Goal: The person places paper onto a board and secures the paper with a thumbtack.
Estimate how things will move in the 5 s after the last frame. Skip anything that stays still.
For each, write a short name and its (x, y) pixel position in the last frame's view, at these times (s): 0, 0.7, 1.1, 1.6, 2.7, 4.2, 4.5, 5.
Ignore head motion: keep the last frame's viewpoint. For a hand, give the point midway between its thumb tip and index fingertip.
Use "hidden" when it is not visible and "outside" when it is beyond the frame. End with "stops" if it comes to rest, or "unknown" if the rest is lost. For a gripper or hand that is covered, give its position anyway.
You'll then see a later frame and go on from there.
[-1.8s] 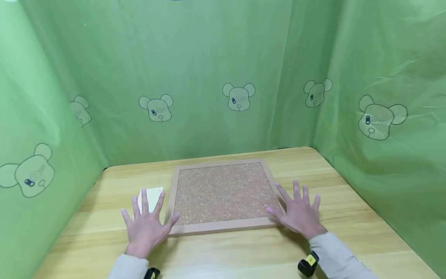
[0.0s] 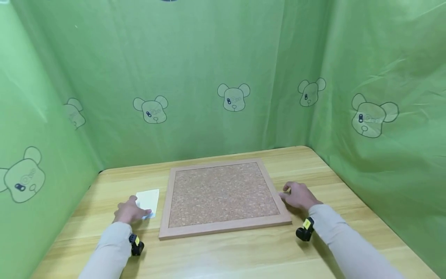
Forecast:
pale note paper with blue edge: (146, 202) (145, 206) (144, 206) (142, 205) (140, 201) (155, 191) (158, 191) (162, 191)
left hand: (155, 203) (150, 210) (149, 207) (145, 209) (145, 200) (162, 192) (165, 192) (169, 192)
right hand: (292, 193) (294, 198) (295, 198) (299, 190) (304, 191) (292, 186) (291, 185) (286, 184)

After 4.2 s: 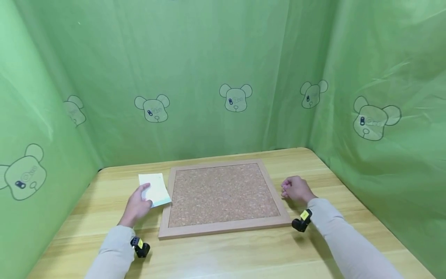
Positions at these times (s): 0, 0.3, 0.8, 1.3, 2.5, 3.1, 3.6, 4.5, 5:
pale note paper with blue edge: (155, 191) (158, 190) (162, 190) (168, 189) (184, 189) (194, 190) (201, 191) (216, 193) (222, 195)
pink thumbtack: (284, 190) (282, 189) (278, 187) (273, 187) (265, 186) (260, 185) (258, 185) (249, 185) (245, 185)
left hand: (162, 191) (165, 191) (169, 191) (174, 191) (190, 191) (199, 192) (206, 193) (221, 195) (229, 196)
right hand: (293, 187) (291, 187) (287, 185) (282, 185) (275, 187) (271, 187) (267, 186) (257, 185) (254, 186)

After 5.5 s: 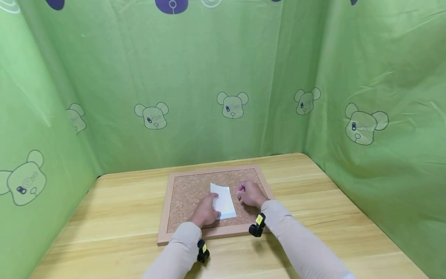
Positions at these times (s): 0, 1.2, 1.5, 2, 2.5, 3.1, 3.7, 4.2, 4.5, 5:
pink thumbtack: (239, 191) (226, 191) (224, 190) (221, 187) (221, 187) hidden hidden hidden hidden hidden
right hand: (249, 193) (237, 193) (234, 191) stops

